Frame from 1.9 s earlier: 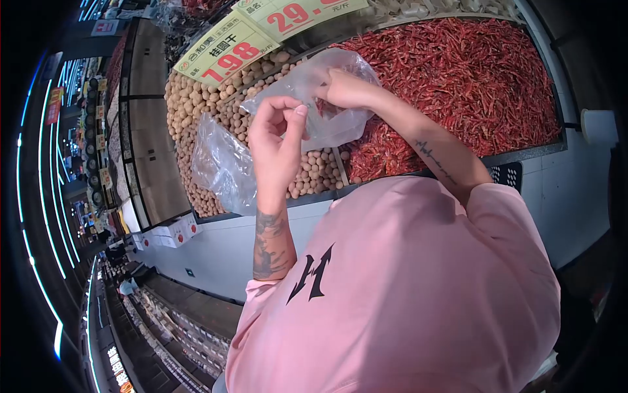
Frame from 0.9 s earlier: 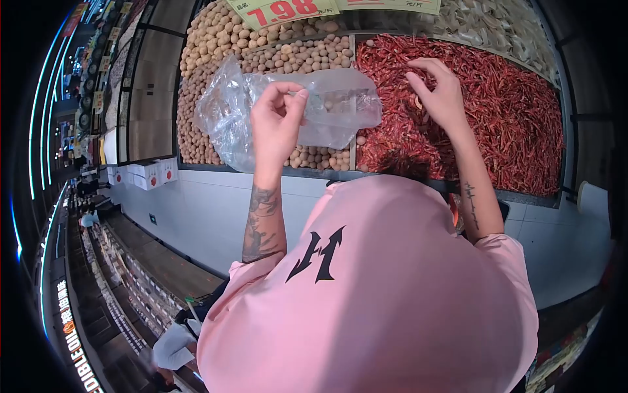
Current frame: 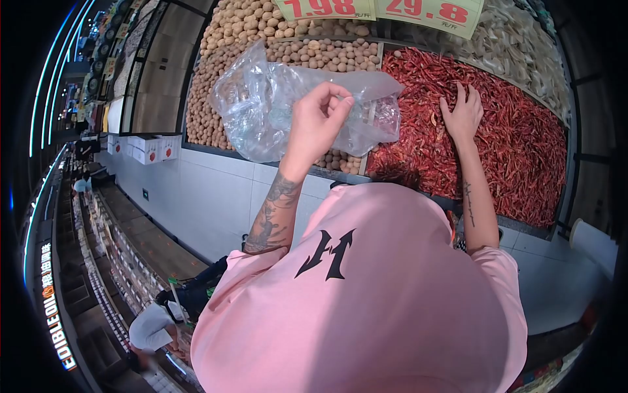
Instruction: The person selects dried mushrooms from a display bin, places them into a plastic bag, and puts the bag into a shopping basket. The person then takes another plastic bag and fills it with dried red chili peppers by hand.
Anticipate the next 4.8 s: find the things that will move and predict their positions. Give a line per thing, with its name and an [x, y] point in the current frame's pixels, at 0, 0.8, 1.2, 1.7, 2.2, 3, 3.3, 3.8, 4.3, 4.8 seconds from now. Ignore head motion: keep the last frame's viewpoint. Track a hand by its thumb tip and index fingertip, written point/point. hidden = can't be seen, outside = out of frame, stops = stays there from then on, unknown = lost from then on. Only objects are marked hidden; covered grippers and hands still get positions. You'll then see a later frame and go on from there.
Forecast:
clear plastic bag: [353, 108] [356, 111] [333, 97] [340, 109] [338, 105] [332, 108] [318, 107] [284, 105] [323, 109] [320, 113]
handful of dried red chilies: hidden [470, 96] [379, 112] [367, 110] [366, 110] hidden hidden hidden hidden hidden
handful of dried red chilies: hidden hidden hidden hidden hidden [459, 121] [388, 112] [385, 105] [382, 99] hidden
left hand: [349, 102]/[346, 102] [349, 102]/[347, 101] [365, 108]/[363, 106] [330, 101]/[330, 100] [331, 102]/[332, 100] [331, 110]/[332, 109] [321, 109]/[324, 107] [322, 139]/[325, 136] [307, 107]/[310, 104] [289, 111]/[291, 107]
right hand: [443, 99]/[460, 83] [460, 87]/[467, 87] [368, 113]/[373, 107] [385, 90]/[379, 81] [442, 118]/[464, 104] [463, 99]/[458, 106] [384, 118]/[389, 122] [331, 93]/[332, 95] [375, 84]/[372, 84] [383, 117]/[382, 111]

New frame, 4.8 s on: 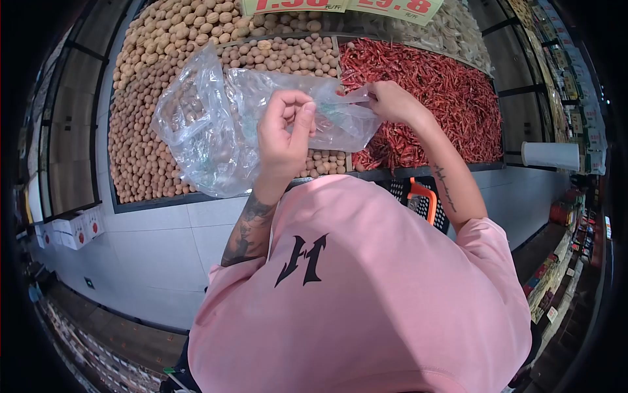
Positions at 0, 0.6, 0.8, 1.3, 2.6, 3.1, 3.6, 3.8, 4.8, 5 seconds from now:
clear plastic bag: [319, 111] [308, 106] [316, 93] [342, 92] [340, 104] [340, 102] [334, 92] [356, 79] [410, 78] [402, 76]
left hand: [311, 107]/[310, 103] [368, 149]/[366, 144] [355, 136]/[355, 132] [316, 99]/[317, 96] [347, 80]/[343, 77] [354, 61]/[353, 60] [294, 32]/[298, 31] [272, 16]/[277, 15] outside [344, 8]/outside
right hand: [372, 105]/[365, 100] [325, 90]/[317, 98] [328, 78]/[316, 83] [423, 99]/[438, 88] [435, 77]/[430, 79] [337, 98]/[333, 91] [388, 131]/[373, 116] [419, 118]/[412, 107] [466, 113]/[462, 102] [432, 120]/[426, 115]

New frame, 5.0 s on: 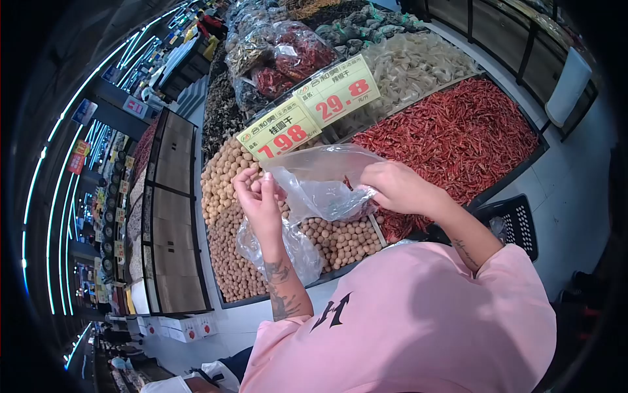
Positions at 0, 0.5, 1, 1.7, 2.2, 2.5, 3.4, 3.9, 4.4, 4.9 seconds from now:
clear plastic bag: [322, 183] [353, 174] [379, 169] [383, 150] [386, 151] [382, 155] [356, 159] [362, 159] [372, 161] [377, 156]
handful of dried red chilies: hidden hidden hidden hidden hidden hidden [420, 105] [426, 93] [430, 125] [416, 130]
left hand: [267, 175]/[255, 169] [323, 191]/[313, 169] [374, 173]/[377, 171] [363, 154]/[355, 135] [371, 157]/[366, 145] [369, 160]/[363, 148] [349, 154]/[344, 145] [358, 152]/[347, 142] [365, 154]/[351, 137] [372, 145]/[358, 119]
right hand: [366, 192]/[367, 189] [399, 183]/[401, 173] [373, 159]/[363, 147] [415, 120]/[417, 103] [413, 130]/[417, 111] [414, 129]/[416, 114] [408, 111]/[415, 98] [413, 97]/[412, 96] [428, 106]/[421, 110] [370, 162]/[371, 158]

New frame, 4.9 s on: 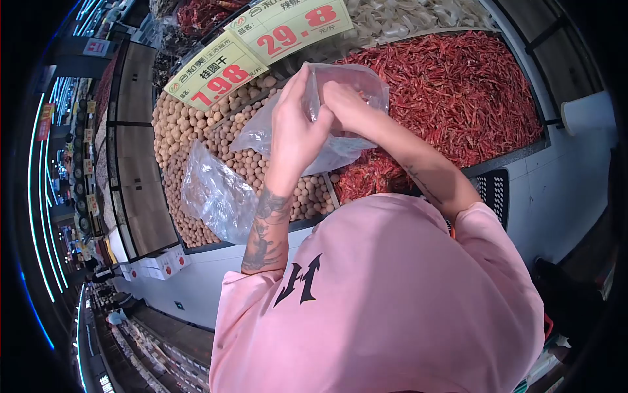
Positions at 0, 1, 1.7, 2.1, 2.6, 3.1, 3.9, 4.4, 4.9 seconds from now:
clear plastic bag: [329, 123] [332, 100] [320, 104] [314, 115] [320, 120] [320, 123] [331, 117] stops
handful of dried red chilies: [396, 80] [331, 100] [324, 104] [321, 111] [327, 113] hidden hidden hidden hidden
handful of dried red chilies: hidden hidden [423, 53] [428, 50] [422, 89] [314, 103] hidden hidden hidden
left hand: [324, 106]/[307, 66] [311, 106]/[300, 75] [307, 107]/[296, 74] [305, 113]/[295, 83] [311, 116]/[300, 85] [306, 107]/[288, 71] [302, 114]/[289, 82] [303, 120]/[290, 90] [302, 119]/[291, 88]
right hand: [325, 117]/[328, 110] [430, 90]/[439, 72] [417, 58]/[428, 42] [415, 52]/[420, 48] [423, 67]/[414, 70] [312, 106]/[307, 86] [397, 99]/[407, 80] [396, 89]/[402, 76] [418, 64]/[404, 67]

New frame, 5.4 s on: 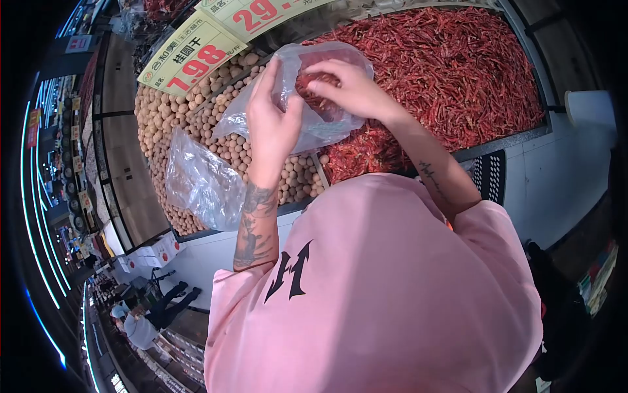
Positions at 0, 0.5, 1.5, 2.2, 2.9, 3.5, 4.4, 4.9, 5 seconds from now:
clear plastic bag: [309, 103] [314, 98] [300, 77] stops
single dried red chili: hidden hidden [420, 60] [396, 47] [380, 82] [383, 92] stops
left hand: [292, 94]/[275, 59] [284, 97]/[268, 65] [276, 92]/[250, 62] [316, 92]/[307, 59] [374, 97]/[378, 70] [374, 96]/[377, 87] [371, 97]/[368, 90] stops
right hand: [312, 89]/[312, 72] [371, 81]/[375, 52] [411, 60]/[413, 57] [397, 54]/[392, 50] [389, 91]/[379, 91] [382, 106]/[388, 104] [391, 92]/[386, 89] [390, 89]/[384, 88] [390, 87]/[385, 88]

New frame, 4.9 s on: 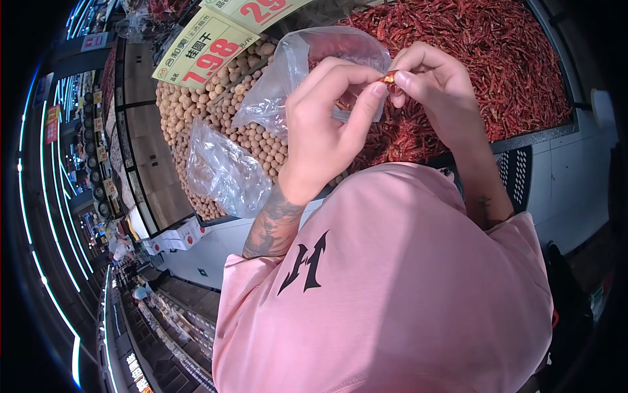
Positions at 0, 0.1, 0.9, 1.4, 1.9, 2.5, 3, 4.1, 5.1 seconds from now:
clear plastic bag: [299, 71] [299, 71] [299, 71] [299, 71] [299, 71] [299, 71] [333, 82] [324, 100] [319, 88]
left hand: [378, 89]/[374, 80] [380, 89]/[375, 80] [370, 85]/[367, 80] [372, 86]/[369, 74] [373, 91]/[371, 82] [305, 83]/[299, 64] [316, 96]/[287, 65] [310, 100]/[282, 57] [306, 99]/[285, 61]
right hand: [397, 80]/[392, 79] [398, 77]/[393, 79] [386, 88]/[379, 78] [389, 84]/[379, 73] [384, 88]/[377, 79] [347, 77]/[344, 51] [423, 63]/[434, 39] [303, 96]/[283, 77] [408, 38]/[418, 24]

